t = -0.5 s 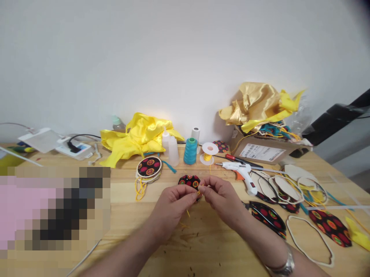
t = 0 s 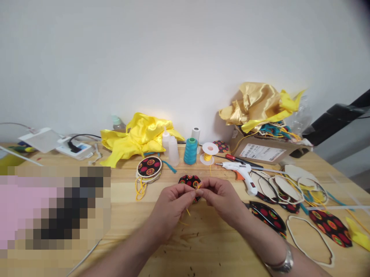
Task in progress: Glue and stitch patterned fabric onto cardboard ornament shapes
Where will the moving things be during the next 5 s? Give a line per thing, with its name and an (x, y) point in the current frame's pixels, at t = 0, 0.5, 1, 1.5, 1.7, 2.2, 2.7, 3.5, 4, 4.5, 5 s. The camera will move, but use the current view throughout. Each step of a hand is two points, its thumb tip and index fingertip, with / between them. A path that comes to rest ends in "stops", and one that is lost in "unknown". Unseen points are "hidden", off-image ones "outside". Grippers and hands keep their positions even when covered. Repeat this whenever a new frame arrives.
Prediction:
black scissors: (259, 212) (259, 212) (259, 212) (259, 212) (259, 212) (259, 212) (259, 212) (259, 212) (259, 212) (259, 212) (250, 216)
black and red patterned fabric piece: (269, 218) (269, 218) (269, 218) (269, 218) (269, 218) (269, 218) (269, 218) (269, 218) (269, 218) (269, 218) (264, 231)
left hand: (199, 191)/(199, 199) (196, 189)/(200, 192) (201, 202)/(205, 209) (202, 195)/(200, 190) (202, 193)/(203, 193) (201, 192)/(200, 198) (199, 193)/(199, 198) (192, 183)/(193, 187) (194, 185)/(193, 186) (200, 190)/(200, 197) (197, 186)/(195, 190)
right hand: (196, 190)/(198, 193) (203, 183)/(204, 191) (201, 184)/(205, 192) (199, 189)/(203, 196) (200, 190)/(201, 196) (199, 191)/(202, 198) (198, 191)/(200, 197) (194, 203)/(194, 210) (202, 188)/(200, 196) (198, 187)/(200, 194) (252, 201)/(248, 202)

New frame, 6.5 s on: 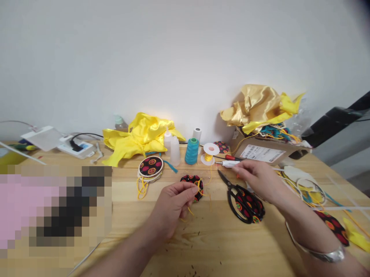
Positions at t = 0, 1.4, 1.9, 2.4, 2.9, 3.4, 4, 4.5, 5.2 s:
left hand: (200, 187)/(199, 192) (199, 186)/(199, 192) (201, 186)/(201, 194) (201, 190)/(202, 196) (202, 189)/(203, 196) (202, 190)/(205, 191) (201, 201)/(207, 202) (203, 194)/(202, 189) (201, 189)/(202, 196)
right hand: (233, 168)/(233, 177) (196, 184)/(197, 189) (199, 184)/(200, 190) (199, 185)/(201, 192) (198, 190)/(199, 192) (203, 186)/(202, 193) (205, 177)/(207, 182) (200, 182)/(204, 190) (199, 189)/(202, 193)

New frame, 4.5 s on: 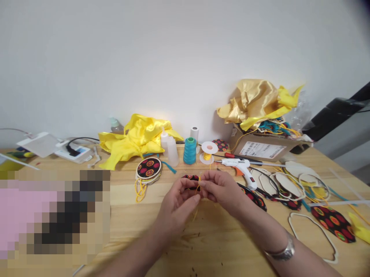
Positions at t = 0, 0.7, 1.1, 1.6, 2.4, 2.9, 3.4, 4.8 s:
yellow cord: (198, 189) (197, 187) (197, 188) (197, 188) (193, 184) (188, 189) (194, 190) (194, 187)
left hand: (201, 194)/(199, 190) (199, 190)/(201, 196) (200, 191)/(201, 196) (200, 190)/(201, 196) (194, 183)/(194, 187) (192, 183)/(191, 189) (196, 186)/(197, 190) (198, 190)/(199, 196)
right hand: (198, 183)/(202, 190) (197, 189)/(200, 193) (196, 190)/(200, 193) (196, 189)/(200, 192) (200, 184)/(202, 194) (194, 212)/(188, 212) (194, 183)/(194, 186) (194, 186)/(197, 192)

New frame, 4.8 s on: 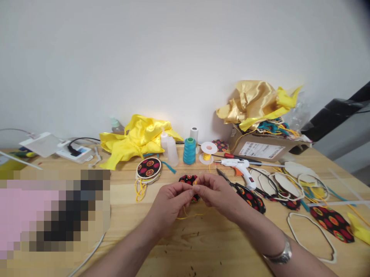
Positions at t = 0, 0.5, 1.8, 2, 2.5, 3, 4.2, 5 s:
left hand: (197, 189)/(198, 195) (197, 189)/(199, 196) (198, 191)/(198, 188) (199, 190)/(202, 190) (198, 190)/(199, 194) (197, 190)/(198, 194) (190, 183)/(189, 185) (197, 187)/(198, 191)
right hand: (193, 186)/(196, 191) (196, 186)/(201, 195) (196, 183)/(202, 192) (196, 184)/(202, 193) (195, 186)/(200, 193) (193, 186)/(197, 193) (178, 247)/(191, 240) (192, 182)/(196, 188)

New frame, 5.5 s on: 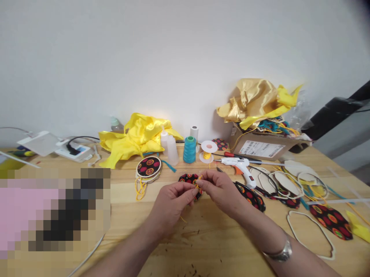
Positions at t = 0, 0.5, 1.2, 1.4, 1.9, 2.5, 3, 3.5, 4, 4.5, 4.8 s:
yellow cord: (197, 185) (195, 185) (197, 187) (200, 186) (198, 185) (197, 185) (197, 186) (194, 184) (190, 185) (190, 183) (192, 183)
left hand: (199, 189)/(200, 194) (198, 186)/(198, 196) (196, 186)/(197, 190) (199, 195)/(202, 198) (200, 191)/(197, 191) (198, 188)/(200, 193) (200, 194)/(200, 196) (197, 187)/(198, 192) (192, 182)/(193, 183) (193, 183)/(192, 184) (196, 184)/(196, 187)
right hand: (197, 181)/(201, 188) (195, 186)/(196, 189) (204, 179)/(204, 185) (203, 179)/(203, 185) (199, 183)/(203, 190) (199, 187)/(200, 192) (196, 189)/(201, 193) (196, 184)/(195, 189) (194, 194)/(196, 199) (190, 202)/(190, 207) (193, 182)/(193, 185)

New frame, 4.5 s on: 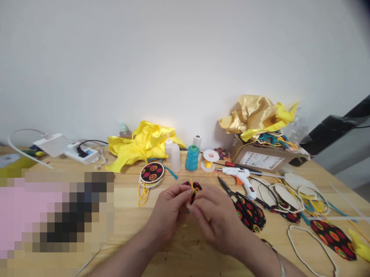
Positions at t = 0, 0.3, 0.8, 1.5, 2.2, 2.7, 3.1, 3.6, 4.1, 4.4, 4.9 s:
yellow cord: (193, 190) (195, 190) (198, 191) (197, 191) (199, 194) (203, 195) (201, 196) (198, 192) (196, 194) (196, 202) (197, 203)
left hand: (196, 190)/(194, 191) (199, 192)/(199, 195) (202, 194)/(202, 198) (201, 194)/(201, 201) (198, 195)/(200, 202) (202, 206)/(208, 213) (202, 205)/(203, 208) (202, 199)/(205, 195) (200, 201)/(200, 206) (198, 206)/(198, 213) (198, 207)/(195, 213)
right hand: (193, 209)/(192, 214) (196, 190)/(196, 192) (198, 191)/(202, 197) (197, 193)/(201, 198) (201, 188)/(205, 196) (200, 189)/(205, 197) (200, 192)/(206, 199) (200, 193)/(201, 201) (196, 196)/(199, 203) (196, 202)/(198, 208) (196, 205)/(199, 209)

